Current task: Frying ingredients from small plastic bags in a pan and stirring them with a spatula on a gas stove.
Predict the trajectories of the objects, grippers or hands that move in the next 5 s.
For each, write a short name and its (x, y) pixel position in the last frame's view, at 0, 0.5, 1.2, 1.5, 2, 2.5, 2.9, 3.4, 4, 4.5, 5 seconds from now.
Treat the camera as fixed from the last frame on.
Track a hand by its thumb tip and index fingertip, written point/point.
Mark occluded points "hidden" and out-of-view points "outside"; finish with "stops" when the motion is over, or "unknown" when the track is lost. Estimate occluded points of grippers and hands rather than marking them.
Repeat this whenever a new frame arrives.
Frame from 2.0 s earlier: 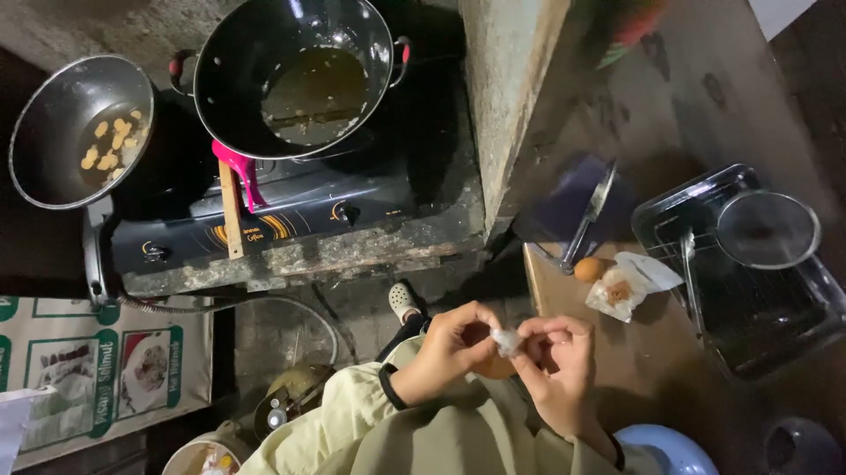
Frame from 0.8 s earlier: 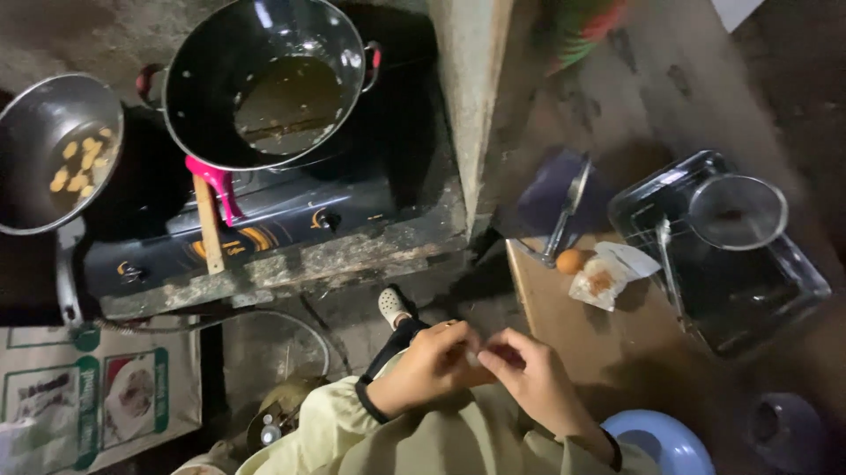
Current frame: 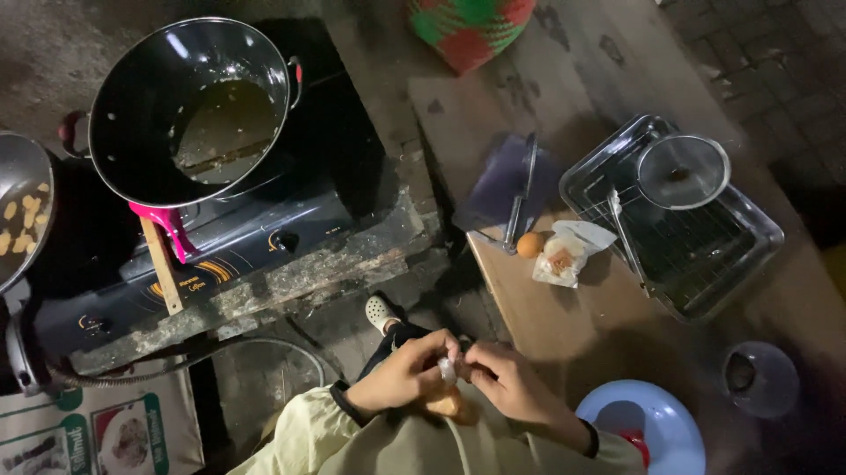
small knotted bag of orange food: (446, 395) (486, 372) (580, 333) stops
clear plastic bag of mixed food pieces: (566, 255) (566, 255) (566, 255) (570, 259) (528, 261) (433, 319) (409, 316) (414, 321) (418, 311) (432, 314) (425, 315)
left hand: (443, 366)/(451, 364) (502, 354)/(498, 350) (570, 351)/(574, 323) (479, 393)/(488, 371) (465, 316)/(473, 313) (446, 322)/(450, 327) (440, 319)/(445, 326) (448, 325)/(448, 333) (443, 343)/(437, 351) (443, 327)/(426, 341) (435, 335)/(423, 329)
right hand: (470, 369)/(471, 374) (518, 345)/(517, 370) (602, 235)/(598, 235) (605, 244)/(602, 245) (567, 265)/(567, 263) (460, 336)/(461, 351) (443, 340)/(450, 309) (449, 340)/(450, 324) (463, 339)/(472, 345) (461, 329)/(465, 336) (458, 315)/(464, 324)

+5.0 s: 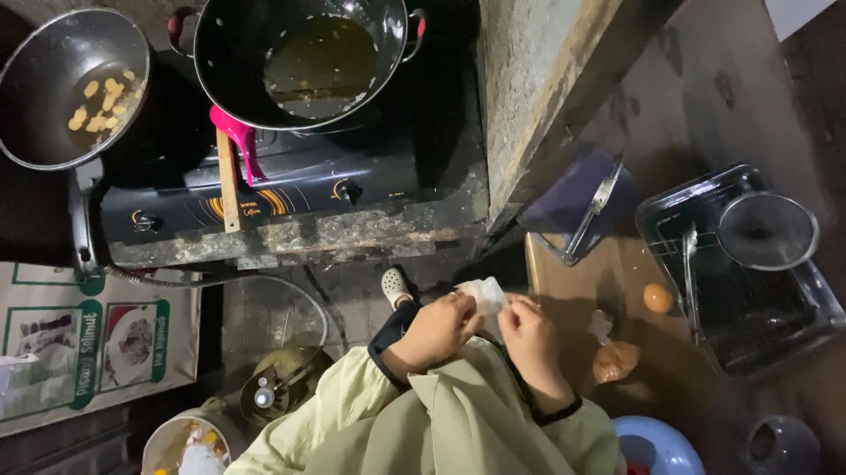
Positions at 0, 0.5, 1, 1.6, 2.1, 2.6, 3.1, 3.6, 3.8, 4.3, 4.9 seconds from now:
clear plastic bag of mixed food pieces: (482, 301) (501, 307) (503, 324) (509, 325) (495, 316) (514, 309) (517, 322) (515, 323) (518, 326) (512, 326) (523, 325)
left hand: (480, 323)/(468, 313) (478, 332)/(482, 278) (477, 330)/(485, 299) (478, 338)/(499, 297) (463, 330)/(475, 284) (491, 314)/(511, 286) (486, 326)/(515, 284) (499, 317)/(519, 296) (508, 321)/(527, 300) (500, 317)/(517, 304) (493, 320)/(502, 282)
right hand: (509, 310)/(511, 320) (530, 302)/(535, 308) (505, 330)/(505, 317) (508, 329)/(512, 319) (516, 331)/(512, 314) (520, 310)/(515, 290) (514, 322)/(521, 318) (519, 329)/(512, 312) (506, 323)/(507, 309) (510, 323)/(508, 304) (526, 334)/(533, 310)

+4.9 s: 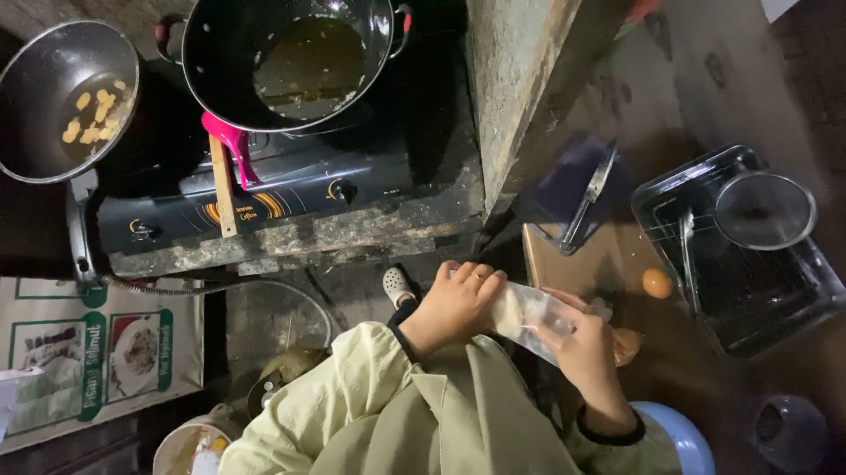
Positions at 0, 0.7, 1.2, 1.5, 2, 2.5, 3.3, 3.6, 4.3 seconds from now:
clear plastic bag of mixed food pieces: (525, 317) (550, 306) (562, 293) (557, 280) (512, 255) (512, 257) (499, 275) (489, 281) (488, 290)
clump of white food pieces: hidden (578, 308) (613, 296) (630, 294) (608, 233) (603, 223) stops
left hand: (495, 313)/(501, 275) (516, 317)/(516, 272) (530, 318)/(522, 266) (518, 304)/(513, 260) (500, 285)/(485, 247) (504, 286)/(488, 246) (477, 298)/(475, 253) (472, 303)/(467, 259) (471, 311)/(467, 267)
right hand: (528, 326)/(534, 302) (577, 316)/(585, 304) (602, 305)/(617, 294) (640, 291)/(651, 273) (617, 235)/(611, 240) (594, 246)/(587, 247) (536, 277)/(528, 280) (520, 285)/(516, 287) (508, 294)/(508, 297)

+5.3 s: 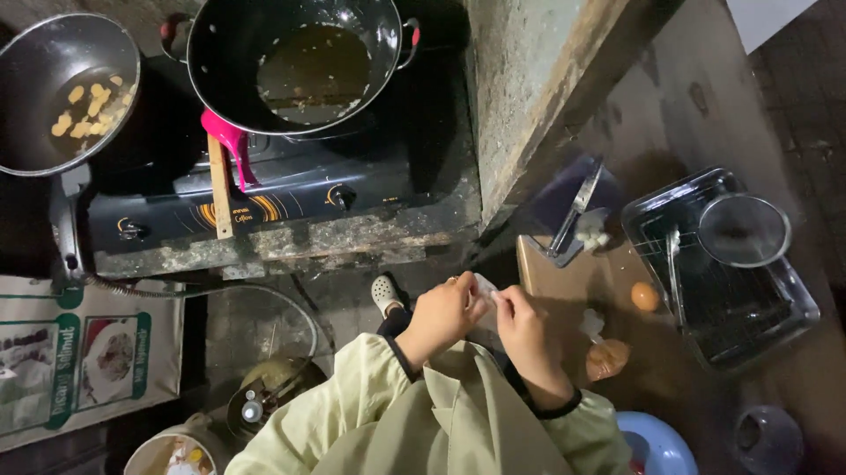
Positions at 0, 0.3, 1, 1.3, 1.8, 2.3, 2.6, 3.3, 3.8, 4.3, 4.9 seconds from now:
clear plastic bag of mixed food pieces: (484, 296) (481, 300) (482, 303) (482, 304) (483, 305) (507, 290) (507, 289) (504, 276) (506, 294) (494, 301) (488, 312)
orange food piece: hidden hidden hidden hidden hidden hidden hidden (477, 271) (475, 288) (469, 297) (469, 315)
left hand: (487, 301)/(471, 296) (475, 307)/(470, 303) (477, 301)/(468, 303) (475, 297)/(467, 300) (479, 291)/(472, 292) (470, 303)/(480, 254) (454, 299)/(475, 266) (453, 262)/(450, 240) (460, 276)/(464, 264) (462, 280)/(462, 270) (455, 318)/(463, 276)
right hand: (501, 296)/(503, 302) (497, 294)/(489, 282) (486, 286)/(478, 291) (486, 282)/(477, 284) (499, 313)/(498, 301) (539, 292)/(529, 278) (545, 293)/(536, 275) (548, 284)/(555, 263) (531, 311)/(528, 292) (512, 321)/(512, 310) (481, 329)/(476, 299)

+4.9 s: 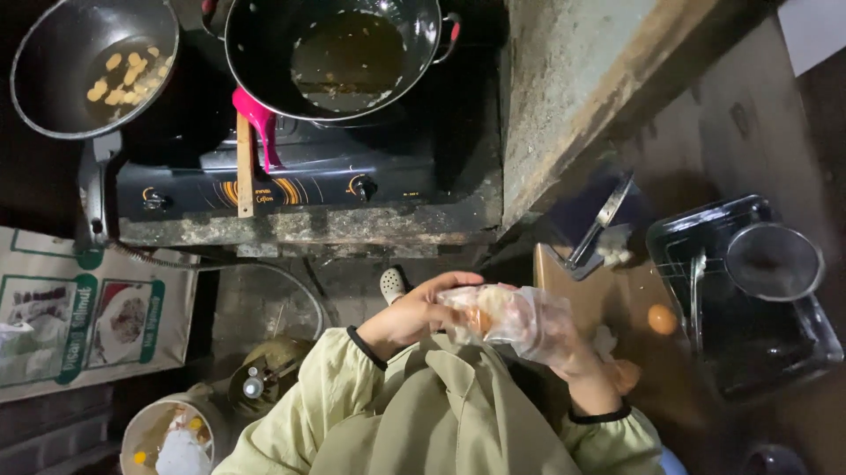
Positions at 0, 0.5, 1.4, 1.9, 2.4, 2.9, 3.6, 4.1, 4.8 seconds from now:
clear plastic bag of mixed food pieces: (500, 318) (474, 311) (435, 295) (431, 260) (436, 237) (453, 242) (500, 294) (504, 289) (480, 285)
orange food piece: (480, 318) (455, 316) (435, 286) (421, 266) hidden hidden (486, 292) (595, 297) (599, 275)
left hand: (465, 320)/(476, 279) (422, 305)/(420, 302) (381, 292)/(379, 295) (379, 227)/(396, 220) (409, 229)/(396, 194) (425, 231)/(412, 202) (469, 267)/(467, 247) (464, 265)/(466, 258) (438, 266)/(440, 257)
right hand: (492, 334)/(489, 303) (507, 323)/(503, 314) (455, 308)/(452, 300) (457, 250)/(450, 256) (451, 243)/(438, 235) (458, 260)/(464, 251) (507, 314)/(506, 311) (609, 312)/(610, 310) (590, 295)/(606, 278)

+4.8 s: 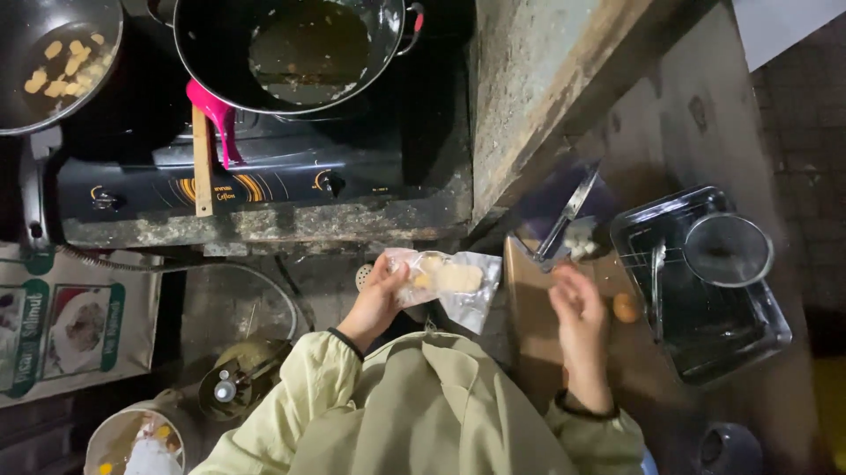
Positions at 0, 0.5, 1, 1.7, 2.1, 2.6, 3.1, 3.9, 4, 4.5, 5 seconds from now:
clear plastic bag of mixed food pieces: (448, 281) (481, 298) (465, 292) (455, 285) (444, 288) (445, 282) (461, 279) (477, 280) (473, 282) (449, 275) (492, 288)
small white food piece: hidden hidden hidden hidden hidden hidden (485, 277) (573, 270) (576, 270) (579, 245) (579, 248)
left hand: (406, 263)/(408, 254) (442, 268)/(449, 254) (422, 249)/(426, 251) (429, 257)/(426, 239) (418, 265)/(401, 256) (424, 269)/(409, 259) (422, 256)/(423, 248) (443, 273)/(449, 269) (440, 271)/(448, 267) (414, 265)/(425, 259) (442, 265)/(442, 266)
right hand: (554, 289)/(569, 272) (500, 327)/(497, 317) (485, 312)/(476, 294) (465, 312)/(474, 297) (437, 307)/(447, 301) (440, 303)/(442, 286) (479, 296)/(480, 290) (604, 264)/(608, 268) (596, 258)/(603, 262) (575, 244)/(569, 251) (528, 314)/(522, 303)

